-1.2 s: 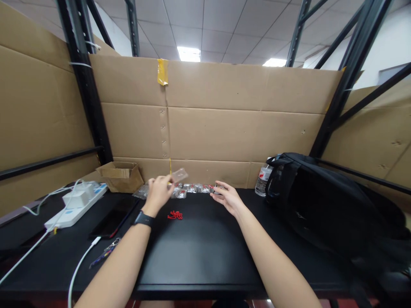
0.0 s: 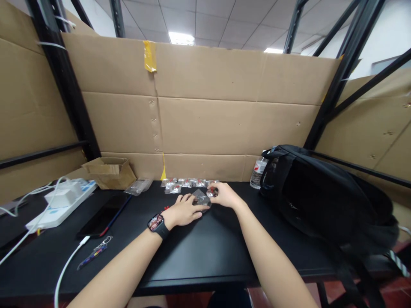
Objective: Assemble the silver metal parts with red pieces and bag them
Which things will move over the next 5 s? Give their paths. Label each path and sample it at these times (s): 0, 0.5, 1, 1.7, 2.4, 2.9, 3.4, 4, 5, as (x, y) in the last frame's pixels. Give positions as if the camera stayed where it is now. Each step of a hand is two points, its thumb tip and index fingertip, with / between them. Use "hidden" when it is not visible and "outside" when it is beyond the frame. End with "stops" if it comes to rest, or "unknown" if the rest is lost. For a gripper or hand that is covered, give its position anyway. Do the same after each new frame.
small clear plastic bag: (202, 199) (201, 199) (200, 199) (201, 200) (200, 201) (199, 199) (198, 200) (196, 202) (191, 190)
pair of silver discs with red pieces: (213, 192) (212, 201) (206, 202) (202, 200) (200, 199) (199, 199) (198, 200) (196, 202) (191, 190)
left hand: (202, 213)/(208, 207) (201, 217)/(206, 210) (200, 218)/(206, 211) (198, 217)/(204, 213) (195, 203)/(195, 203) (190, 199)/(192, 193) (194, 202)/(194, 200) (190, 210)/(198, 205) (175, 210)/(174, 209)
right hand: (213, 200)/(208, 190) (212, 210)/(213, 203) (210, 208)/(209, 204) (207, 202)/(209, 198) (208, 202)/(207, 200) (206, 198)/(203, 189) (203, 200)/(202, 199) (203, 198)/(201, 195) (230, 204)/(226, 195)

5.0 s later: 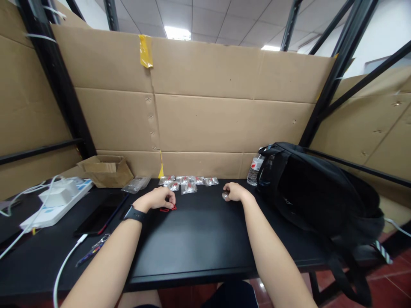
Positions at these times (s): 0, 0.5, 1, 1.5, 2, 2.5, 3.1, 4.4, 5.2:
silver metal disc: (225, 195) (226, 194) (205, 189) (198, 184) (196, 182) (195, 182) (195, 192) (199, 203) (199, 203)
silver metal disc: hidden hidden hidden (228, 195) (228, 195) (228, 195) (228, 195) (225, 192) (197, 182)
small red piece: (173, 208) (175, 207) (182, 197) (189, 187) (190, 183) (189, 183) (195, 192) (200, 201) (200, 201)
small red piece: hidden hidden hidden hidden hidden hidden hidden (177, 197) (190, 185)
left hand: (173, 207)/(173, 206) (175, 205)/(175, 204) (185, 191)/(185, 192) (193, 189)/(193, 188) (191, 185)/(192, 185) (191, 185)/(193, 185) (197, 195)/(198, 193) (180, 197)/(177, 197) (191, 184)/(192, 185)
right hand: (227, 200)/(224, 192) (226, 197)/(223, 190) (203, 197)/(201, 188) (195, 193)/(194, 182) (193, 192)/(195, 180) (195, 186)/(196, 186) (197, 191)/(197, 194) (225, 196)/(221, 188) (192, 192)/(193, 179)

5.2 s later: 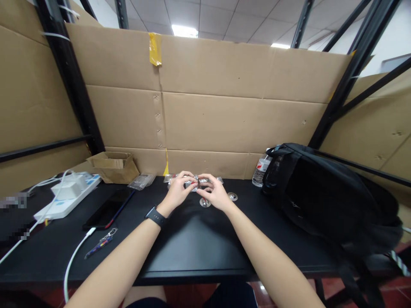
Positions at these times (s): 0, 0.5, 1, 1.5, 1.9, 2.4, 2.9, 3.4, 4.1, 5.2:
silver metal disc: (205, 203) (205, 203) (205, 203) (205, 203) (205, 203) (205, 203) (207, 204) (206, 204) (205, 183) (209, 181)
silver metal disc: (203, 182) (202, 182) (202, 184) (197, 193) (196, 203) (201, 218) (202, 221) (199, 210) (194, 183) (209, 181)
small red piece: (195, 185) (196, 185) (198, 185) (199, 193) (198, 201) (203, 215) (202, 214) (199, 206) hidden hidden
left hand: (197, 184)/(198, 184) (195, 183)/(197, 184) (197, 184)/(198, 184) (199, 195)/(200, 191) (189, 192)/(191, 192) (177, 207)/(178, 204) (204, 218)/(208, 218) (199, 204)/(198, 209) (193, 184)/(194, 185) (146, 184)/(141, 184)
right hand: (198, 192)/(199, 178) (197, 190)/(200, 182) (201, 185)/(201, 187) (198, 192)/(199, 194) (200, 200)/(200, 202) (214, 196)/(212, 193) (210, 205)/(203, 202) (208, 202)/(205, 202) (203, 183)/(204, 185) (210, 180)/(211, 173)

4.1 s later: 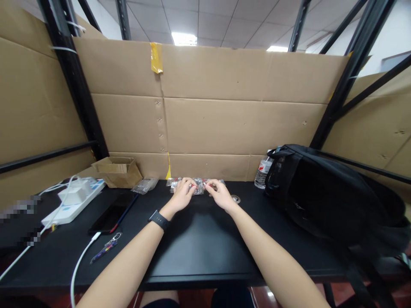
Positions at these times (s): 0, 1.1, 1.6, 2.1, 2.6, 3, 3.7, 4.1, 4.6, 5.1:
silver metal disc: (207, 186) (211, 184) (216, 182) (220, 191) (218, 206) (218, 206) (212, 204) (211, 204) (209, 203) (206, 198)
silver metal disc: (196, 187) (211, 184) (216, 182) (220, 191) (218, 206) (218, 206) (212, 204) (211, 204) (208, 203) (206, 198)
small clear plastic bag: hidden (149, 183) (206, 194) (209, 199) (208, 199) (209, 200) (208, 200) (207, 201) stops
left hand: (195, 187)/(196, 188) (149, 188)/(143, 188) (202, 200)/(204, 202) (207, 222)/(215, 214) (207, 221)/(214, 213) (207, 221)/(214, 213) (207, 223)/(215, 214) (206, 224)/(215, 215) (203, 221)/(212, 218) (194, 203)/(205, 198)
right hand: (205, 186)/(206, 188) (212, 183)/(213, 175) (218, 181)/(218, 173) (219, 203)/(217, 195) (220, 213)/(217, 206) (221, 212)/(220, 205) (217, 214)/(217, 205) (215, 209)/(213, 202) (211, 205)/(213, 198) (214, 202)/(212, 195)

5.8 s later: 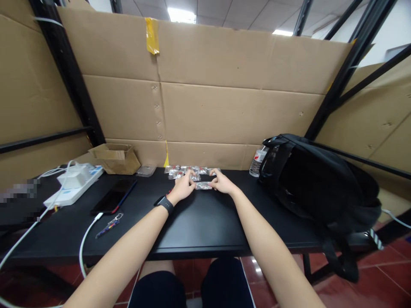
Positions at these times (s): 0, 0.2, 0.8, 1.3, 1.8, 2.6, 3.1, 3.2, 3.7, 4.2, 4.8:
silver metal disc: (204, 185) (203, 184) (202, 184) (207, 175) stops
silver metal disc: (204, 185) (203, 184) (202, 184) (207, 175) stops
small clear plastic bag: (204, 185) (203, 184) (202, 185) (207, 175) stops
silver metal disc: hidden hidden hidden hidden (228, 184) (202, 175) (201, 175) (200, 175) (201, 176) (204, 188) (204, 190)
small red piece: hidden hidden hidden hidden (183, 189) (195, 178) (195, 176) (195, 176) (198, 176) (206, 185) (206, 187)
left hand: (195, 184)/(198, 178) (197, 184)/(201, 183) (197, 183)/(197, 183) (181, 180)/(182, 180) (181, 188)/(182, 190) (196, 178)/(196, 179) (195, 177)/(197, 178) (195, 177)/(197, 178) (197, 178)/(197, 178) (179, 185)/(178, 186) (177, 190)/(176, 192)
right hand: (209, 185)/(209, 177) (210, 187)/(207, 186) (206, 185)/(206, 179) (215, 178)/(212, 177) (225, 190)/(224, 179) (201, 184)/(202, 170) (198, 183)/(200, 170) (197, 183)/(200, 171) (199, 178)/(200, 182) (206, 184)/(206, 187) (230, 190)/(227, 182)

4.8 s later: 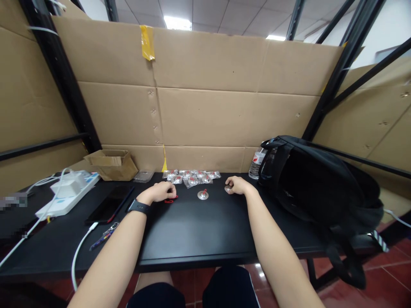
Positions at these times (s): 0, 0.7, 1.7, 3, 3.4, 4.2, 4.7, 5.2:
silver metal disc: (229, 188) (218, 180) (201, 180) (200, 181) (194, 185) (185, 192) stops
silver metal disc: hidden hidden (230, 189) (230, 189) (230, 189) (230, 189) (228, 190) (218, 183)
small red piece: hidden (181, 195) (195, 183) (197, 183) (196, 184) (186, 190) stops
left hand: (175, 196)/(174, 197) (179, 195)/(178, 195) (195, 180)/(197, 181) (196, 181)/(198, 182) (200, 187)/(201, 187) (189, 189)/(188, 191) (185, 191)/(189, 189) (159, 181)/(159, 174)
right hand: (230, 194)/(226, 186) (217, 188)/(214, 180) (196, 185)/(198, 177) (199, 181)/(200, 185) (199, 181)/(199, 185) (229, 193)/(225, 186) (228, 192)/(226, 185) (216, 190)/(212, 184)

